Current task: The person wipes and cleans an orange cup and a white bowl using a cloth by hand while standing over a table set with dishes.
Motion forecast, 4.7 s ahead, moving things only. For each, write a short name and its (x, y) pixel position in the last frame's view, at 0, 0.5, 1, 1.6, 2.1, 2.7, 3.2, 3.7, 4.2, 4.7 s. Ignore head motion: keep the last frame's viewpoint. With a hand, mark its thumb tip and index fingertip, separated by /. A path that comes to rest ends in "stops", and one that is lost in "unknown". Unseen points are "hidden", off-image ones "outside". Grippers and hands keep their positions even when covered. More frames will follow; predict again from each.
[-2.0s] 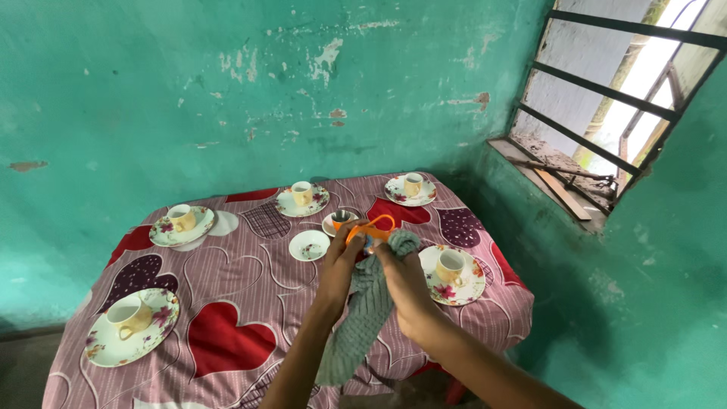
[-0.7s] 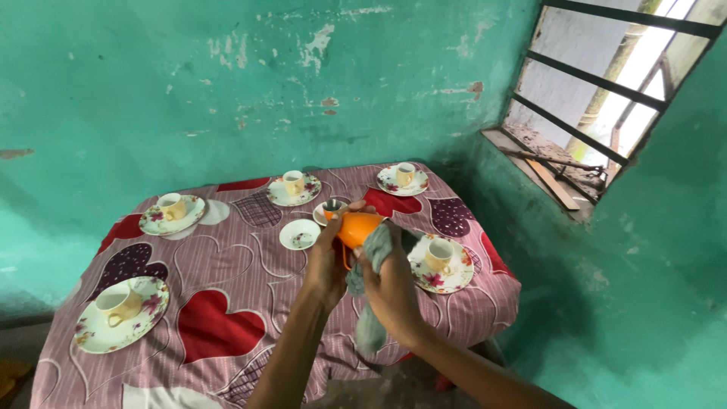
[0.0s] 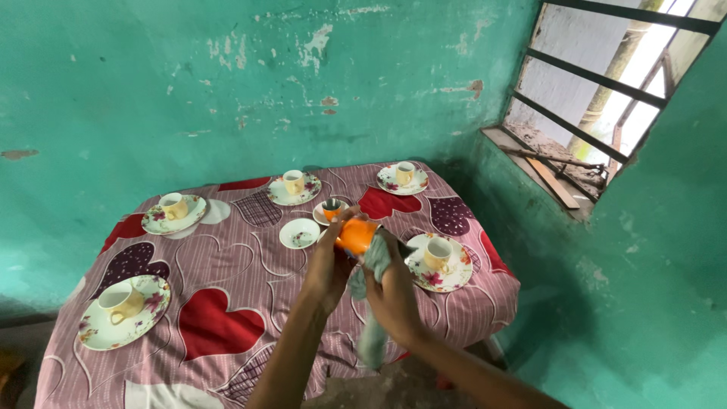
orange cup: (357, 236) (338, 249) (339, 235) (333, 246) (322, 245) (318, 235) (321, 239) (315, 225) (318, 232) (317, 223)
grey-green knitted cloth: (373, 278) (369, 259) (335, 297) (353, 258) (355, 248) (339, 247) (341, 292) (343, 227) (345, 241) (338, 237)
left hand: (336, 217)/(357, 208) (322, 228)/(341, 236) (320, 227)/(341, 210) (317, 222)/(340, 234) (307, 223)/(330, 222) (301, 217)/(318, 217) (300, 217)/(322, 218) (291, 219)/(314, 210) (293, 216)/(316, 209) (294, 222)/(320, 209)
right hand: (366, 266)/(374, 232) (356, 285)/(340, 254) (352, 242)/(350, 245) (338, 276)/(346, 243) (351, 281)/(334, 249) (337, 276)/(324, 233) (324, 272)/(328, 249) (334, 254)/(335, 216) (342, 260)/(335, 219) (331, 238)/(339, 200)

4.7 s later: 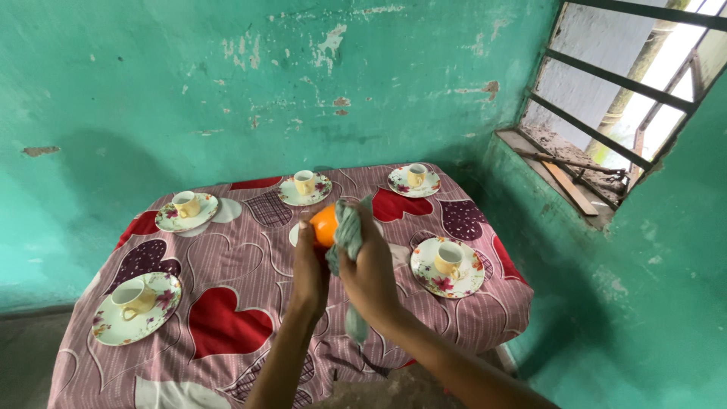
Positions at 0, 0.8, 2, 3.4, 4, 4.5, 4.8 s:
orange cup: (326, 226) (331, 233) (336, 238) (334, 252) (352, 227) (332, 213) (343, 222)
grey-green knitted cloth: (348, 241) (349, 281) (362, 263) (383, 277) (390, 223) (343, 247) (375, 275)
left hand: (303, 224)/(330, 211) (313, 228)/(317, 207) (321, 234)/(336, 220) (323, 227)/(347, 217) (328, 227)/(338, 225) (335, 223)/(343, 206) (340, 202)/(355, 210)
right hand: (340, 242)/(350, 203) (344, 237)/(352, 219) (352, 268)/(355, 228) (362, 267)/(349, 223) (376, 212)/(388, 199) (339, 258)/(336, 195) (336, 251)/(345, 190)

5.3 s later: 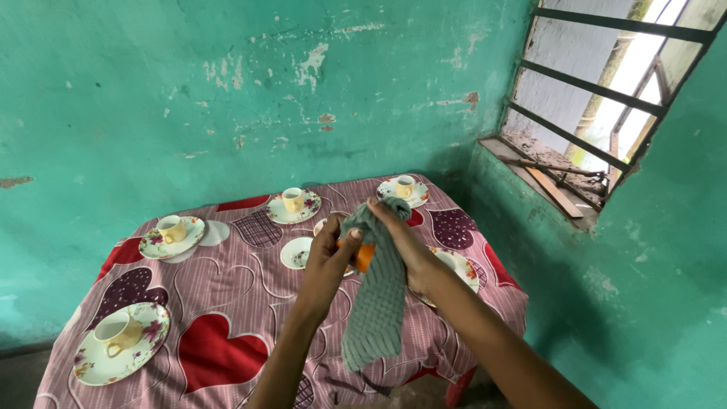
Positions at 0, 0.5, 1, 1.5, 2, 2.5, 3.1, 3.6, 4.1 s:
orange cup: (361, 256) (368, 256) (375, 267) (362, 247) (349, 246) (330, 243) (330, 274) (338, 269) (333, 261)
grey-green knitted cloth: (378, 290) (379, 301) (392, 285) (397, 250) (375, 245) (372, 269) (359, 280) (363, 315) (363, 315)
left hand: (357, 230)/(359, 235) (351, 246)/(363, 239) (377, 245)/(380, 252) (342, 238)/(354, 235) (331, 236)/(344, 235) (312, 232)/(323, 233) (312, 257)/(326, 263) (323, 251)/(332, 255) (321, 254)/(317, 256)
right hand: (377, 206)/(359, 227) (395, 221)/(381, 227) (382, 216)/(388, 217) (395, 219)/(411, 204) (372, 250)/(376, 217) (360, 244)/(372, 222) (353, 258)/(358, 244) (354, 257)/(342, 261) (345, 257)/(346, 246)

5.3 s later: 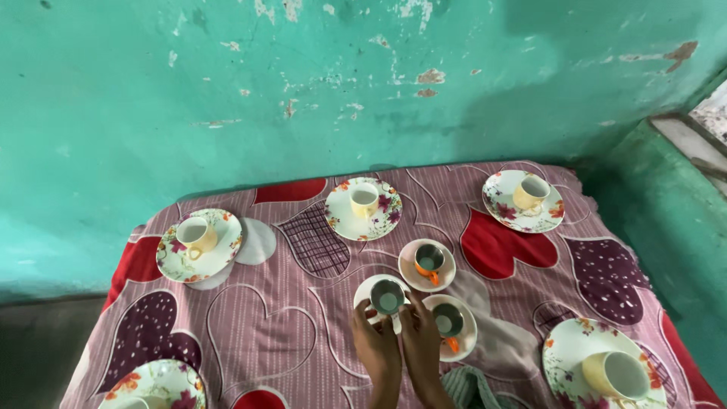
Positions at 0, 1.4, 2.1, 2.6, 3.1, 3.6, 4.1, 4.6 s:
orange cup: (387, 299) (376, 275) stops
orange cup: (428, 260) (414, 237) (425, 237) (463, 248) (476, 246) stops
shallow white bowl: (427, 267) (427, 267) (427, 267) (427, 267) (427, 267) (405, 253) (409, 256) (413, 245)
left hand: (386, 316)/(368, 301) (393, 260)/(384, 248) (404, 256)/(392, 255) (432, 261)/(436, 264) (419, 259)/(410, 248) (399, 269)/(386, 247) (389, 271)/(383, 245) (405, 244)/(388, 234)
right hand: (404, 310)/(407, 293) (411, 263)/(421, 248) (423, 261)/(429, 250) (455, 269)/(459, 261) (463, 262)/(477, 251) (404, 276)/(406, 260) (388, 282)/(394, 260) (397, 269)/(396, 258)

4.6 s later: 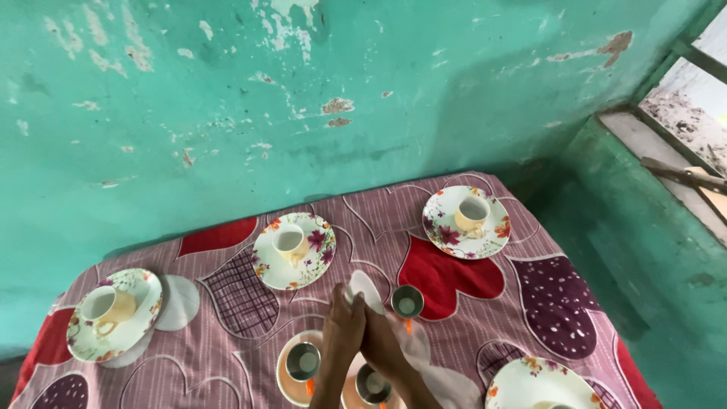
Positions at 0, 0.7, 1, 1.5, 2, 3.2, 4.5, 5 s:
shallow white bowl: (365, 295) (382, 374) outside outside outside outside outside outside
left hand: (358, 292)/(339, 281) (360, 356)/(361, 352) outside/(363, 388) outside outside outside outside outside
right hand: (353, 322)/(351, 308) outside/(357, 368) outside/(461, 391) outside outside outside outside outside

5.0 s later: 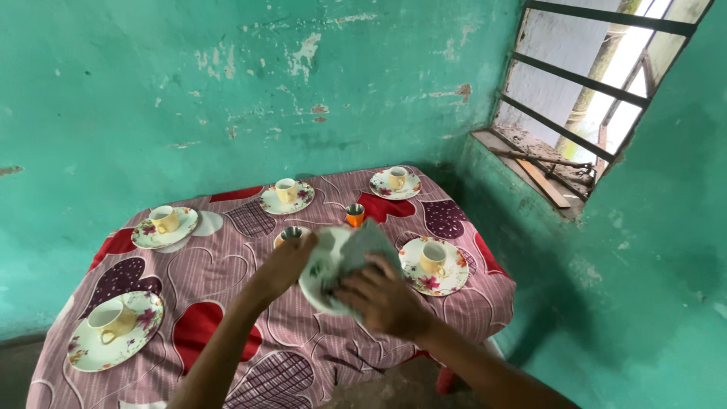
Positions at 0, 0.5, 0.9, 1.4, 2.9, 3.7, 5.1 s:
grey-green knitted cloth: (363, 252) (361, 241) (379, 246) (372, 262) (386, 275) (394, 256) (398, 253)
shallow white bowl: (334, 269) (326, 248) (343, 255) (334, 268) (343, 262) (346, 251) (365, 258)
left hand: (310, 235)/(317, 264) (301, 231)/(309, 233) (327, 253)/(332, 247) (314, 265)/(325, 272) (325, 267)/(340, 269) (321, 247)/(323, 254) (336, 241)/(345, 252)
right hand: (344, 303)/(335, 292) (340, 291)/(326, 276) (359, 284)/(354, 272) (343, 307)/(330, 293) (347, 303)/(343, 279) (359, 292)/(352, 279) (377, 304)/(366, 282)

